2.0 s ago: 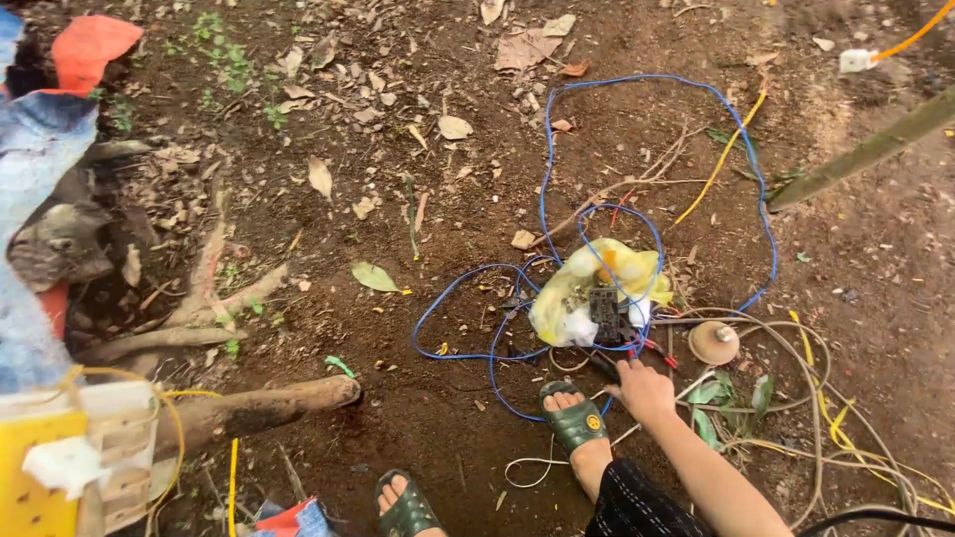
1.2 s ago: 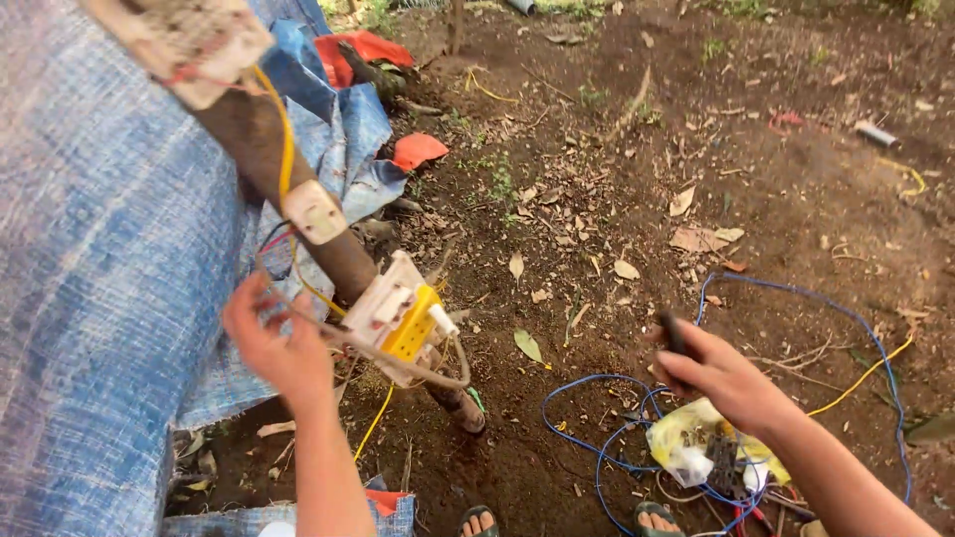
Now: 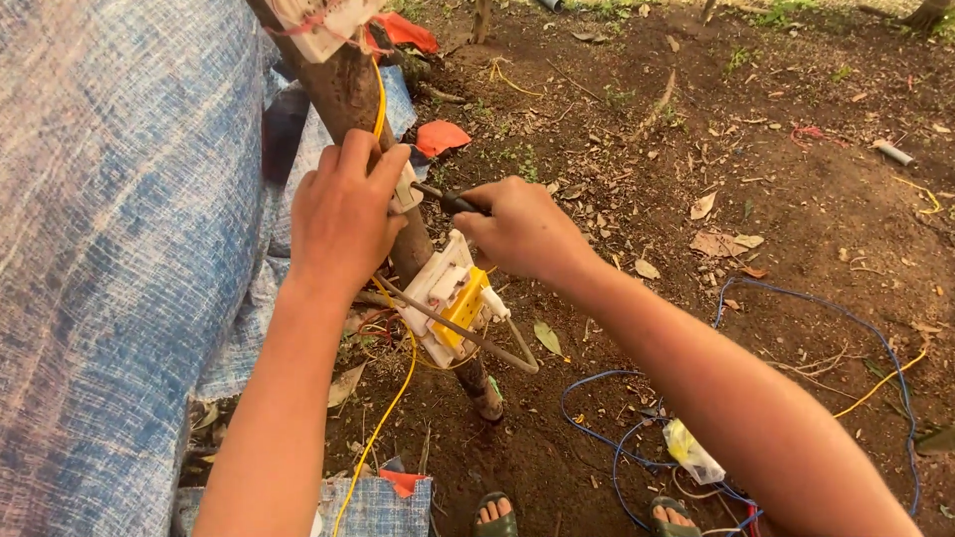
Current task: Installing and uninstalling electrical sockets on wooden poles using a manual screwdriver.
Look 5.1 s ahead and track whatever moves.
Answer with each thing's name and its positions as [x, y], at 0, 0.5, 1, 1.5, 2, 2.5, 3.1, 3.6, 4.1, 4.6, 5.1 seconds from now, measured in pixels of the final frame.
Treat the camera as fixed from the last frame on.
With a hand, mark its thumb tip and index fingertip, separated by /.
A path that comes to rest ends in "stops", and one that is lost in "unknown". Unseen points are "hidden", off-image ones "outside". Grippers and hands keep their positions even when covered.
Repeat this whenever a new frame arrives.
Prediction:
black-handled screwdriver: [454, 203] [441, 196] [428, 188] [452, 189] [457, 195] [454, 191] [423, 188] [428, 182] [451, 187] [449, 184] [452, 194]
left hand: [390, 224]/[397, 159] [395, 216]/[400, 157] [398, 216]/[403, 154] [395, 223]/[386, 158] [416, 216]/[402, 153] [421, 196]/[348, 150] [418, 195]/[341, 129] [434, 185]/[357, 131] [438, 182]/[355, 134] stops
right hand: [466, 229]/[460, 225] [447, 215]/[452, 208] [470, 207]/[453, 183] [478, 210]/[485, 219] [484, 224]/[499, 227] [468, 214]/[472, 230] [455, 224]/[445, 191] [467, 220]/[460, 191] [488, 209]/[493, 206] [457, 208]/[460, 212] [442, 209]/[449, 174]

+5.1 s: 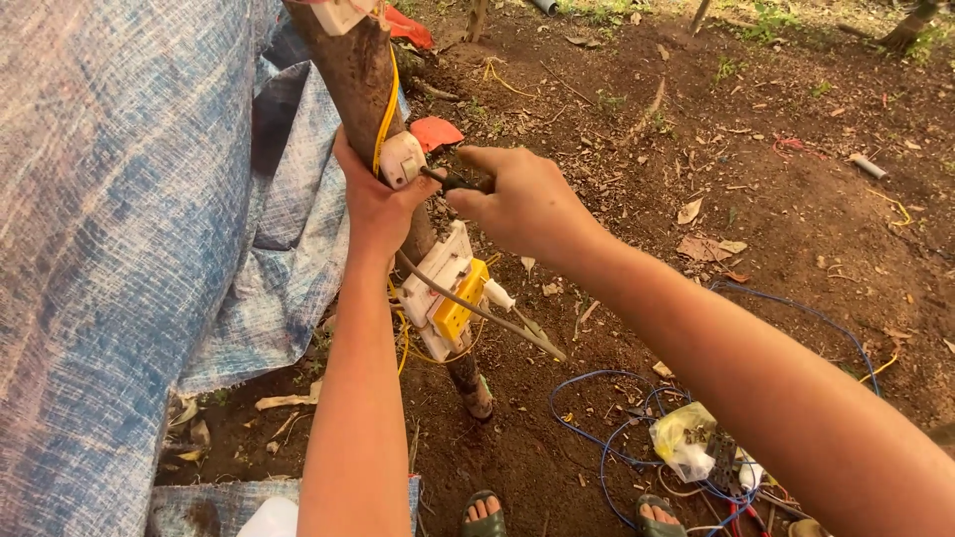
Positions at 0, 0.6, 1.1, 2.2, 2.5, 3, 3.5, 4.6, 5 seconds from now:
black-handled screwdriver: [458, 183] [458, 178] [435, 175] [435, 176] [437, 176] [436, 177] [456, 183] [446, 184] [430, 178]
right hand: [449, 198]/[455, 164] [454, 195]/[451, 180] [473, 183]/[460, 169] [469, 200]/[476, 201] [478, 191]/[477, 190] [472, 208]/[480, 204] [462, 205]/[466, 173] [448, 207]/[451, 191] [474, 209]/[456, 173]

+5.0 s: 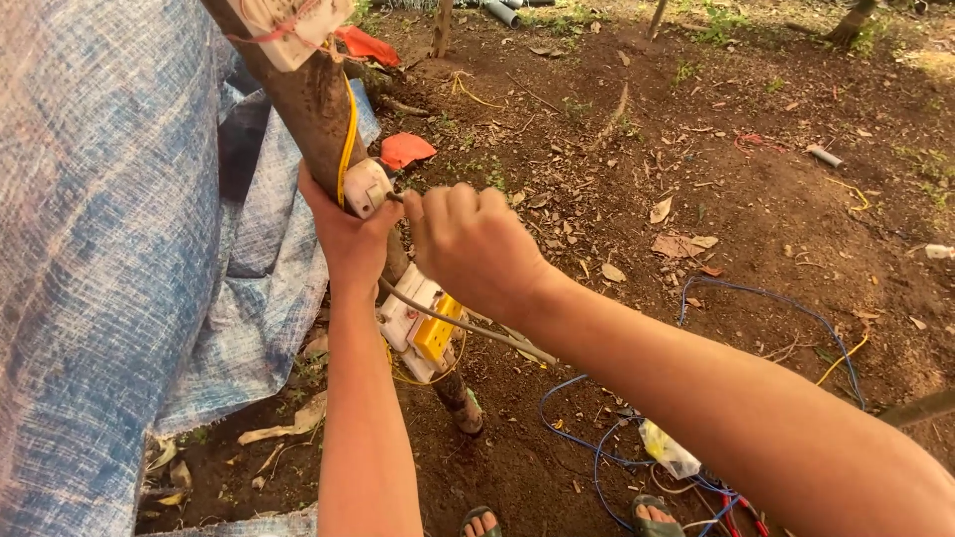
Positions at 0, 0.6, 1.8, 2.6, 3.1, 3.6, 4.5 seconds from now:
black-handled screwdriver: [397, 198] [411, 205] [403, 195] [423, 203] [416, 217] [393, 219] [381, 218]
left hand: [404, 197]/[315, 147] [419, 191]/[324, 147] [393, 216]/[369, 154] [406, 211]/[367, 163] [432, 199]/[324, 140] [423, 189]/[337, 138] [413, 198]/[337, 151]
right hand: [443, 226]/[422, 192] [456, 232]/[460, 218] [441, 203]/[434, 196] [446, 223]/[453, 220] [431, 238]/[441, 224] [421, 239]/[433, 248] [423, 249]/[410, 215]

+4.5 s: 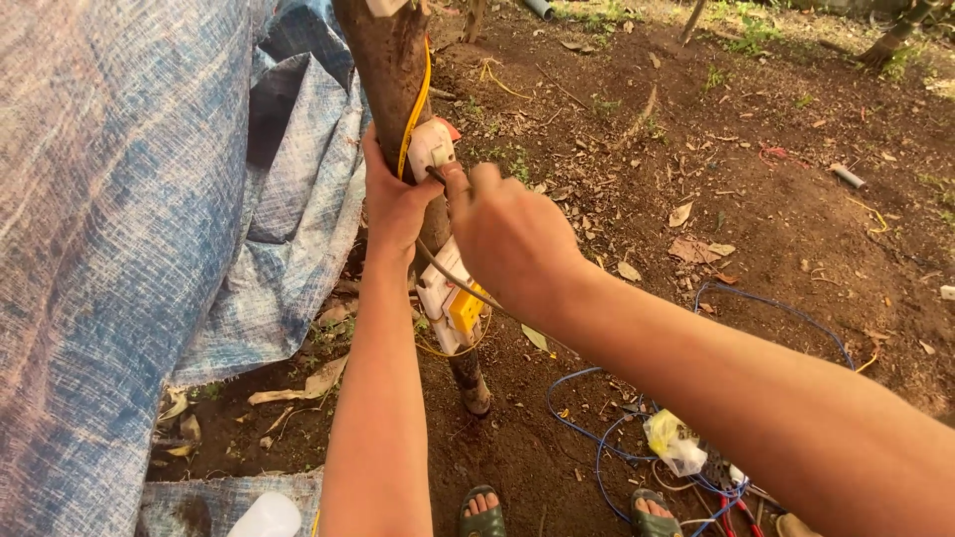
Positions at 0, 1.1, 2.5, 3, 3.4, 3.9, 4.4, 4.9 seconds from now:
black-handled screwdriver: [439, 176] [462, 188] [429, 175] [449, 188] [468, 192] [435, 178] [442, 182] [463, 191]
right hand: [478, 210]/[466, 177] [484, 220]/[490, 226] [467, 202]/[442, 165] [501, 217]/[490, 216] [464, 214]/[464, 146] [480, 208]/[440, 163] [485, 211]/[458, 161] [468, 220]/[489, 231]

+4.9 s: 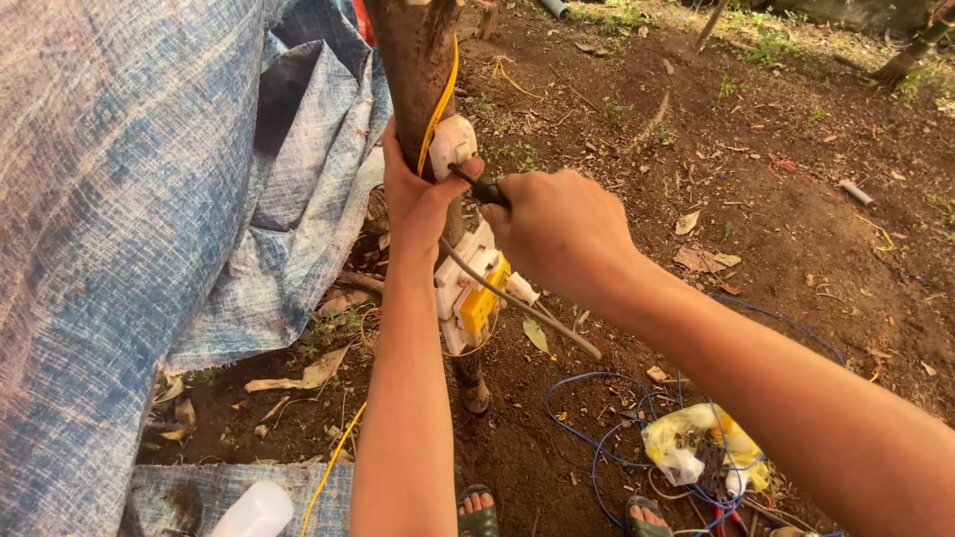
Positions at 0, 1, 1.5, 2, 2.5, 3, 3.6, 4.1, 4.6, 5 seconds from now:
black-handled screwdriver: [485, 189] [472, 186] [458, 172] [484, 186] [470, 171] [511, 183] [469, 178] [513, 181] [476, 180] [504, 190]
left hand: [492, 158]/[415, 105] [490, 160]/[413, 106] [490, 155]/[412, 106] [492, 163]/[412, 107] [473, 199]/[502, 210] [485, 183]/[503, 200] [466, 184]/[507, 175] [494, 176]/[516, 170] [476, 184]/[501, 179] [484, 179]/[509, 174]
right hand: [490, 220]/[509, 233] [519, 221]/[501, 182] [499, 226]/[479, 182] [489, 208]/[491, 181] [500, 213]/[500, 187] [513, 194]/[573, 219] [465, 207]/[502, 196] [497, 188]/[566, 187] [495, 203]/[530, 222] [498, 217]/[572, 228]

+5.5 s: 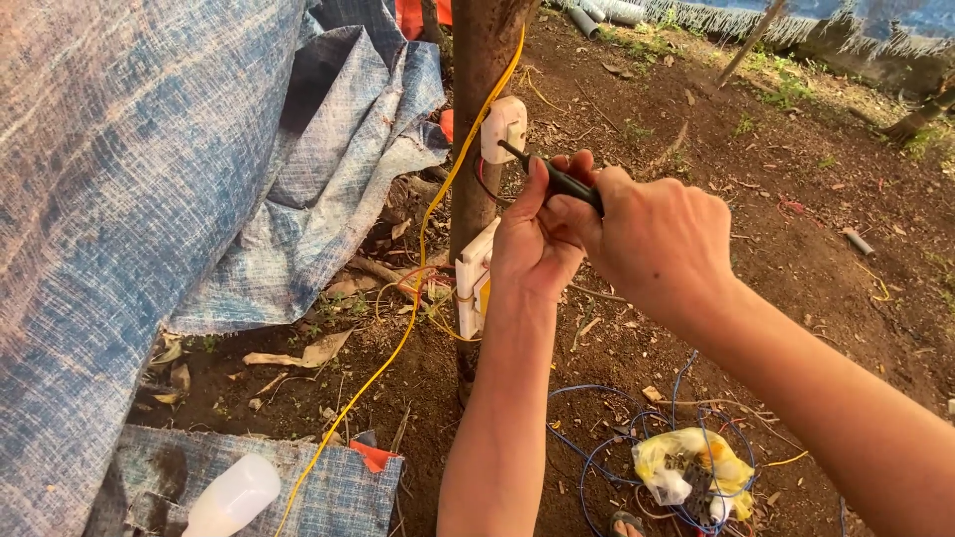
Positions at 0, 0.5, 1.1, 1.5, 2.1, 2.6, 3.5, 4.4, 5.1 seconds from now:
black-handled screwdriver: [558, 179] [560, 175] [558, 173] [548, 178] [556, 182] [554, 177] [542, 164] [540, 157] [534, 153]
left hand: [538, 164]/[561, 164] [536, 160]/[561, 160] [526, 161]/[556, 160] [521, 163]/[548, 158] [523, 163]/[551, 152] [519, 162]/[543, 146] [457, 203]/[458, 193] [457, 227]/[454, 212] [431, 218]/[483, 182]
right hand: [553, 201]/[618, 214] [557, 195]/[614, 211] [560, 184]/[609, 217] [573, 215]/[598, 190] [584, 222]/[610, 214] [598, 213]/[606, 197] [575, 200]/[562, 176] [560, 198]/[547, 181] [532, 173]/[546, 147]

